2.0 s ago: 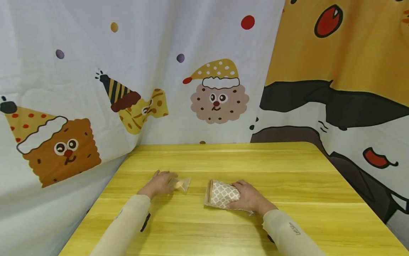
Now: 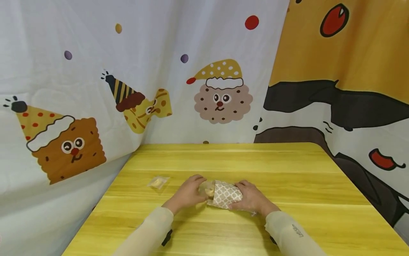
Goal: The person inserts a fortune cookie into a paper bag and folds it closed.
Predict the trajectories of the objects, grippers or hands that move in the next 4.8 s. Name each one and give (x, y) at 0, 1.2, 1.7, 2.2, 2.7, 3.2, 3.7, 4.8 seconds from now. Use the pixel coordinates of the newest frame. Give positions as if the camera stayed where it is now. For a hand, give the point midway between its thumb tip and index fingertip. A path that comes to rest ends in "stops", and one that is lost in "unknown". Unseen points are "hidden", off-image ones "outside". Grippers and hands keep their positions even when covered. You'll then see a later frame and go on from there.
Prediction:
wrapped fortune cookie: (158, 183) (158, 183) (158, 183) (169, 181) (170, 181) (174, 180) (198, 187) (211, 194)
left hand: (208, 188) (202, 187) (153, 172) (162, 180) (165, 183) (172, 183) (195, 188) (206, 189)

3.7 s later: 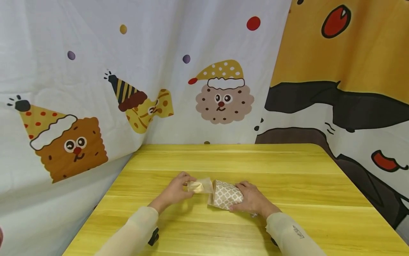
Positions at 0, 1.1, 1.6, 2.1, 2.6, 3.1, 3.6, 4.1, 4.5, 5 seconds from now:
patterned paper bag: (231, 197) (232, 197) (233, 198) (234, 176) (226, 180) (228, 183) (225, 189) (228, 195) (226, 199) (228, 199)
wrapped fortune cookie: (199, 187) (212, 194) hidden hidden hidden hidden hidden hidden hidden hidden
left hand: (196, 188) (207, 189) (216, 193) (213, 166) (222, 170) (225, 184) (224, 180) (220, 176) (217, 177) (220, 178)
right hand: (233, 197) (234, 196) (234, 197) (235, 173) (234, 175) (231, 181) (230, 182) (234, 175) (238, 175) (231, 177)

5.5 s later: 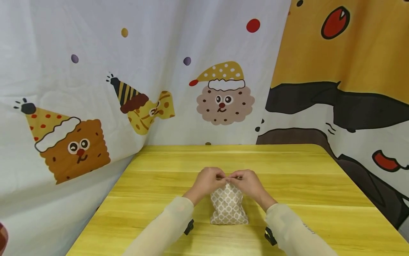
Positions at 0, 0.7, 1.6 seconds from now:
left hand: (228, 181) (220, 178) unknown

